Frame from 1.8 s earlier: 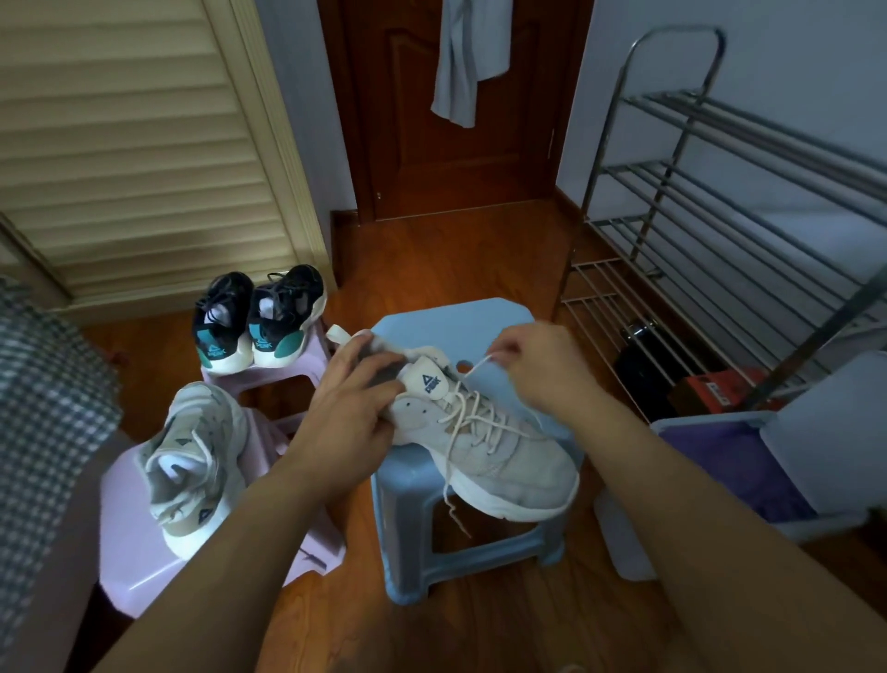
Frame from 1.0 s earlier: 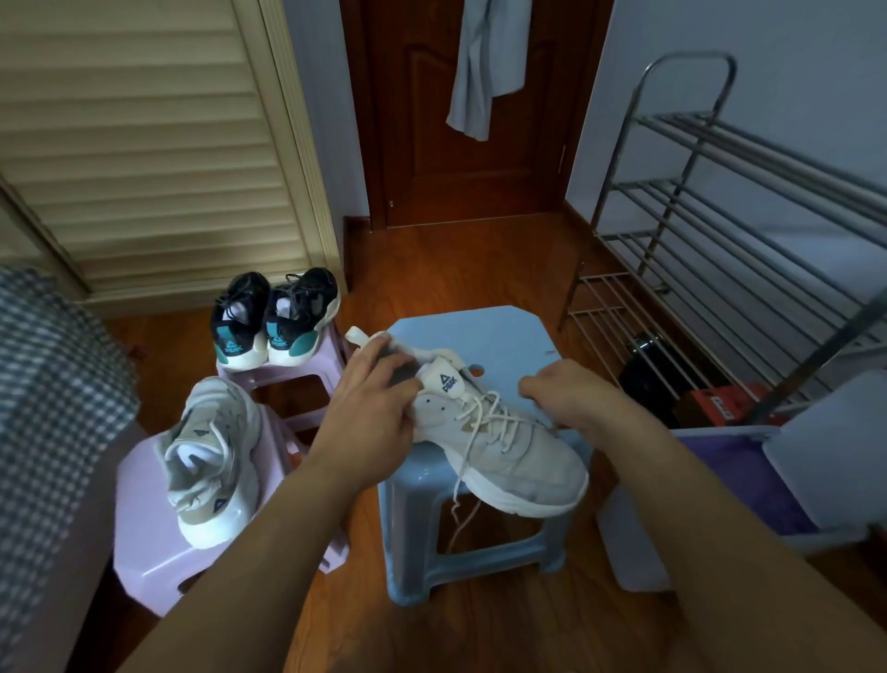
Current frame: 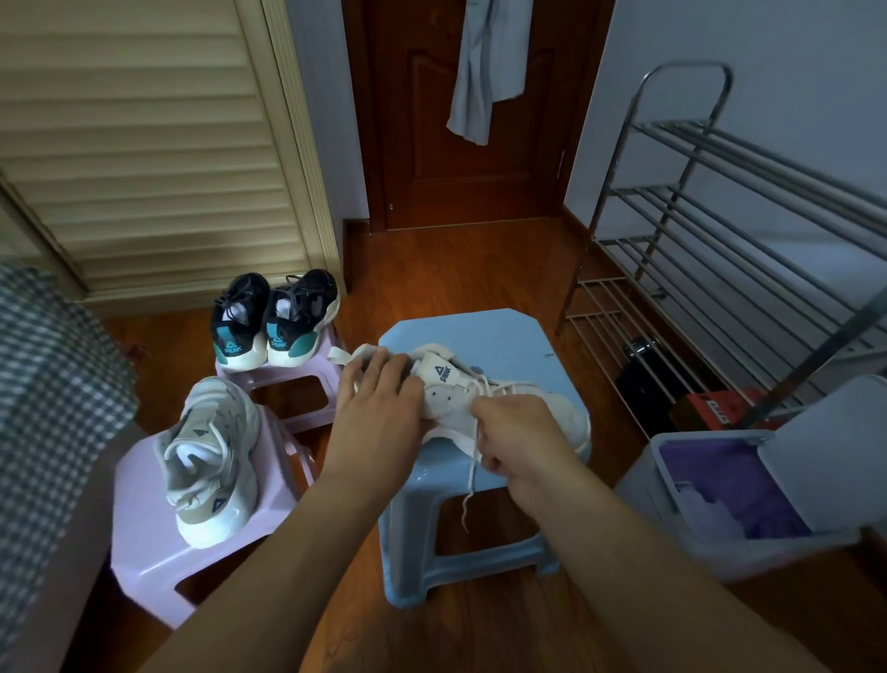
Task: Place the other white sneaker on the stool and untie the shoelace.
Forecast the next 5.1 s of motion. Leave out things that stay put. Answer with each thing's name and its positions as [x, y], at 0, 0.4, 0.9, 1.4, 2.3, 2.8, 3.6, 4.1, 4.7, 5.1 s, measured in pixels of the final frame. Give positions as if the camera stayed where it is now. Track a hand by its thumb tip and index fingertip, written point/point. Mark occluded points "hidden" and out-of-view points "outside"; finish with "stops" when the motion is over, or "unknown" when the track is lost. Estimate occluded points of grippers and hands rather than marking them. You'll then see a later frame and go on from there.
white sneaker: [455, 400] [460, 390] [454, 393] [474, 369] [462, 396] [459, 397] [452, 399] [445, 398] [447, 400] [452, 402]
white shoelace: [475, 430] [489, 380] [484, 393] [488, 357] [476, 415] [474, 414] [481, 402] [465, 398] stops
left hand: [425, 422]/[405, 394] [425, 427]/[411, 396] [411, 414]/[403, 387] [452, 401]/[420, 383] [403, 421]/[399, 399] [406, 427]/[404, 400] [408, 429]/[408, 407] [406, 445]/[418, 427] [405, 444]/[413, 429] [407, 439]/[417, 422]
right hand: [471, 406]/[469, 414] [471, 391]/[469, 395] [477, 392]/[477, 393] [472, 390]/[459, 379] [498, 615]/[497, 633] [462, 441]/[481, 457] [505, 373]/[494, 372] [478, 371]/[477, 373] [504, 351]/[503, 365] [468, 352]/[483, 382]

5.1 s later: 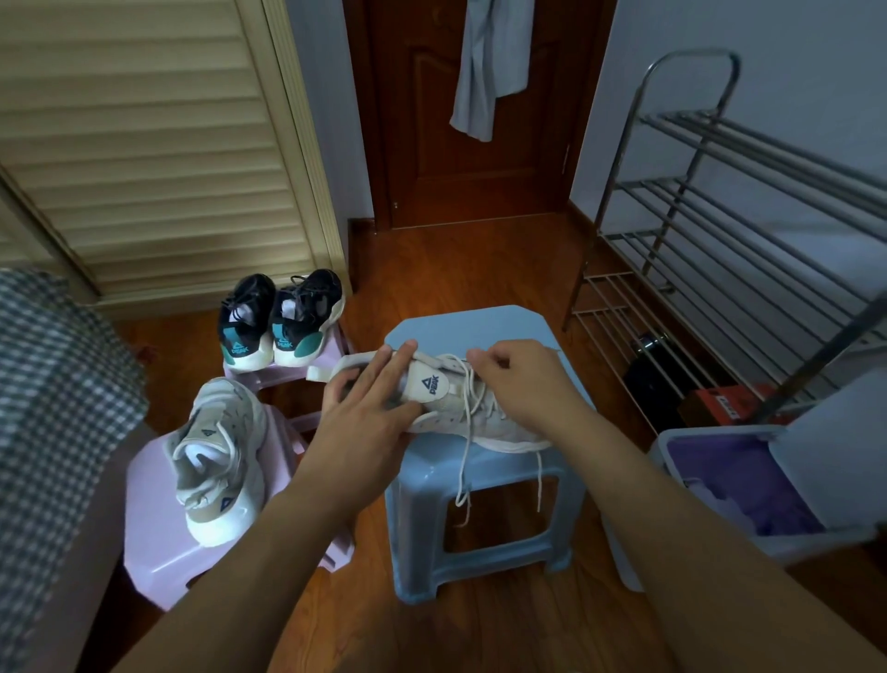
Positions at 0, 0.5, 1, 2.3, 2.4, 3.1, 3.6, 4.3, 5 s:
white shoelace: [473, 394] [479, 389] [487, 390] [486, 392] [487, 387] [488, 375] [481, 383] [492, 446] [498, 385]
left hand: [410, 437]/[420, 421] [409, 435]/[419, 419] [409, 435]/[417, 422] [408, 435]/[415, 422] [410, 429]/[418, 417] [422, 426]/[430, 408] [424, 398]/[411, 388] [430, 401]/[415, 396] [435, 400]/[415, 396]
right hand: [470, 350]/[485, 380] [504, 335]/[498, 330] [624, 303]/[618, 293] [567, 323]/[570, 314] [546, 341]/[545, 331] [467, 390]/[468, 398] [480, 415]/[476, 415] [481, 565]/[463, 583] [476, 461]/[482, 466]

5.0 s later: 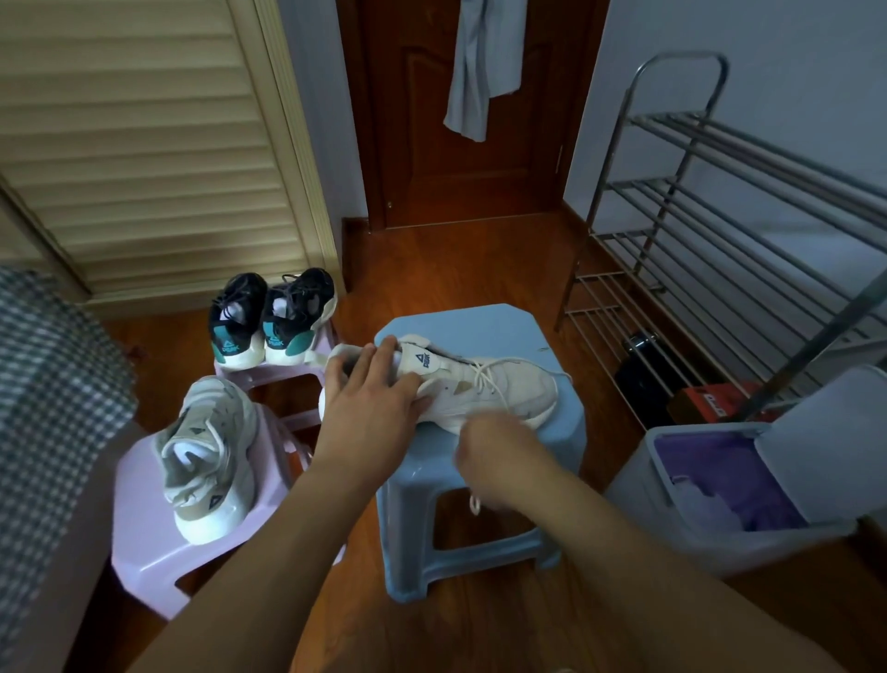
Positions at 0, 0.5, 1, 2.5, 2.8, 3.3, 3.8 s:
white sneaker: [446, 387] [443, 403] [444, 399] [450, 402] stops
white shoelace: [485, 382] [491, 443] [488, 398] [497, 387] [490, 409] [498, 392] [505, 396]
left hand: [422, 397]/[403, 393] [418, 438]/[417, 423] [413, 436]/[421, 418] [412, 437]/[423, 419] [410, 440]/[422, 420] [413, 438]/[421, 421] [416, 439]/[419, 427]
right hand: [462, 457]/[469, 462] [474, 372]/[474, 371] [505, 351]/[504, 360] [592, 327]/[582, 330] [476, 363]/[469, 355] [554, 332]/[552, 308] [574, 326]/[580, 304]

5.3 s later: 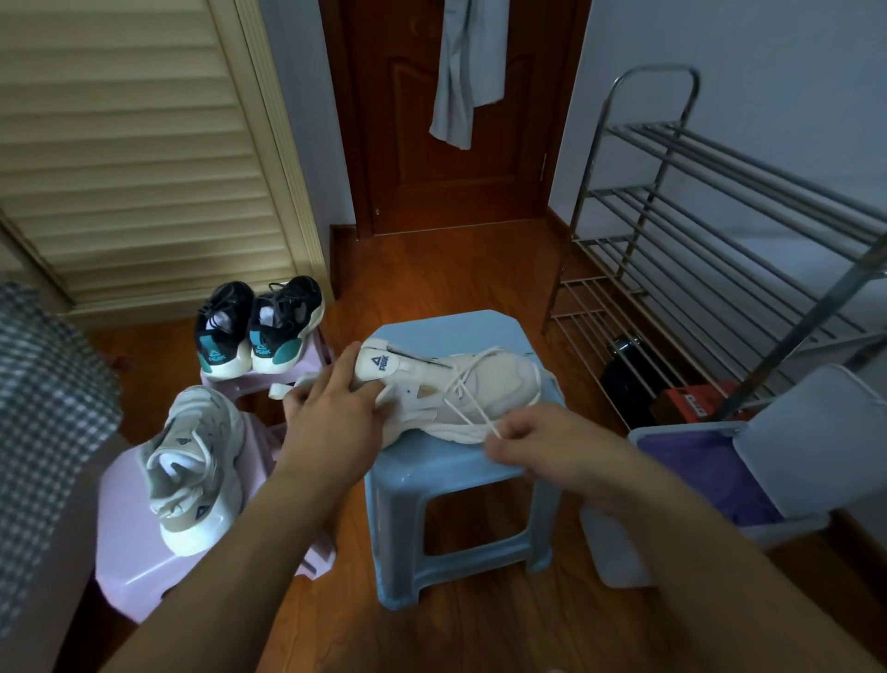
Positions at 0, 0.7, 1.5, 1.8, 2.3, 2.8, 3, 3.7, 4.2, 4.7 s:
white shoelace: [468, 391] [491, 406] [483, 428] [485, 448] [475, 429] [499, 392] [495, 407] [475, 409] [476, 404] [517, 383]
left hand: [387, 407]/[382, 396] [388, 422]/[393, 404] [400, 445]/[396, 430] [403, 442]/[399, 428] [400, 440]/[398, 425] [390, 437]/[391, 419] stops
right hand: [479, 444]/[498, 458] [518, 412]/[538, 389] [492, 391]/[495, 389] [480, 395]/[473, 402] [481, 397]/[484, 416] [642, 385]/[646, 402] [608, 384]/[611, 385] [481, 411]/[476, 366] [506, 396]/[504, 401] [586, 304]/[568, 311]

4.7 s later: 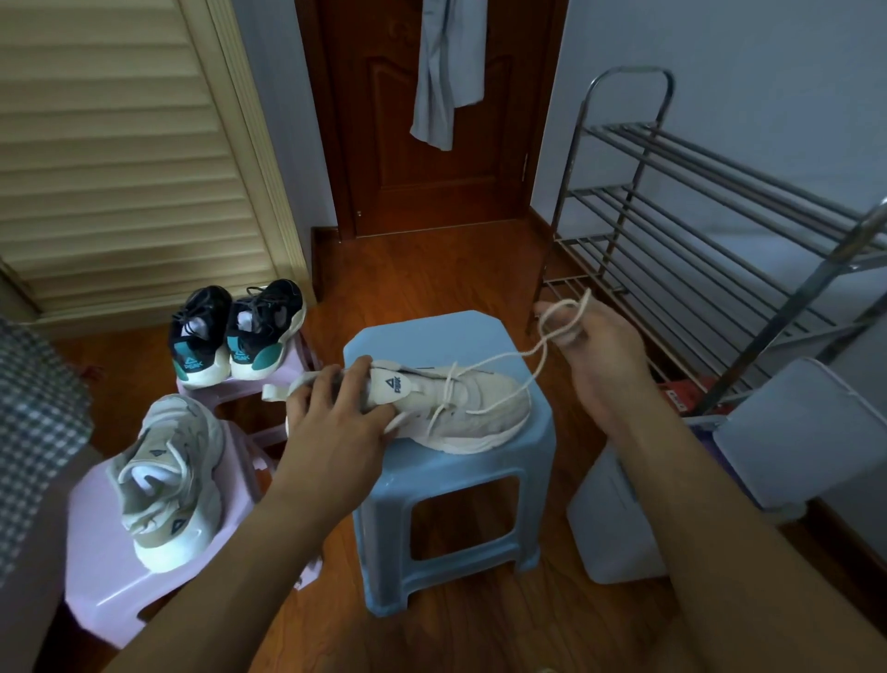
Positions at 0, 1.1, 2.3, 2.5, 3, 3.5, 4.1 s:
white sneaker: [423, 407] [419, 402] [472, 400] [466, 401] [310, 361] [61, 481] [99, 490]
white shoelace: [499, 384] [626, 376] hidden hidden hidden hidden hidden
left hand: [376, 441]/[379, 425] [377, 433]/[372, 419] [445, 417]/[436, 405] [443, 401]/[419, 363] [204, 460]/[189, 420] outside [60, 565]/[57, 525]
right hand: [566, 303]/[548, 311] [678, 315]/[652, 322] [671, 436]/[664, 435] [578, 386]/[580, 358] [378, 397]/[380, 328] [154, 502]/[141, 479] [184, 493]/[177, 472]

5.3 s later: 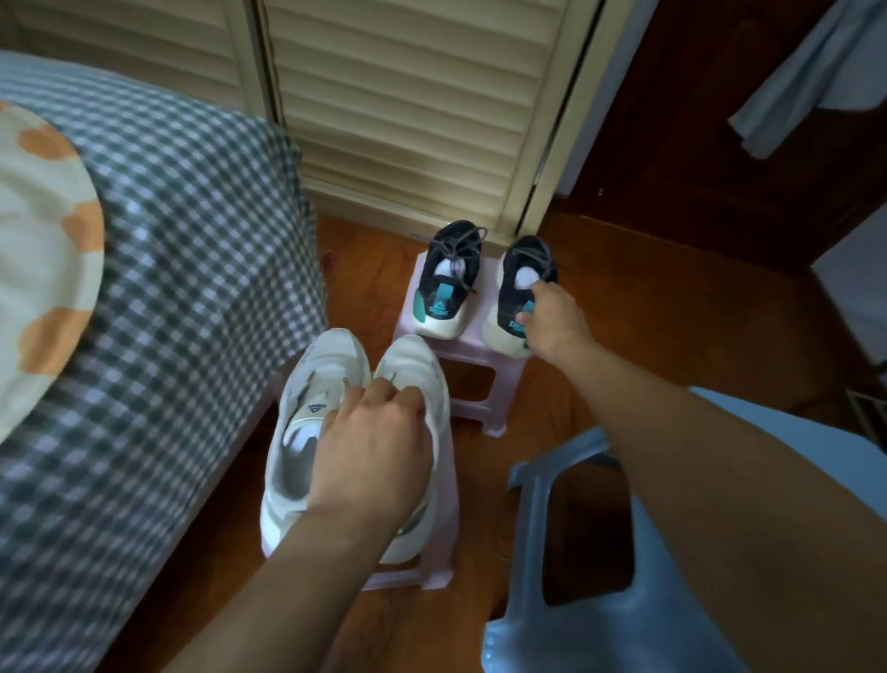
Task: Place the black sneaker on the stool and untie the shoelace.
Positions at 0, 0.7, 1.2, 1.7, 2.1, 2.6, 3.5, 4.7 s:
black and teal sneaker: [521, 289] outside [860, 583] [866, 591] outside outside outside outside
dark shoelace: [532, 258] outside outside outside outside outside outside outside
left hand: [413, 413]/[413, 405] outside [832, 601]/[863, 522] [868, 589]/[881, 599] outside outside outside outside/[864, 656]
right hand: [521, 311]/[530, 292] outside outside outside outside outside outside outside

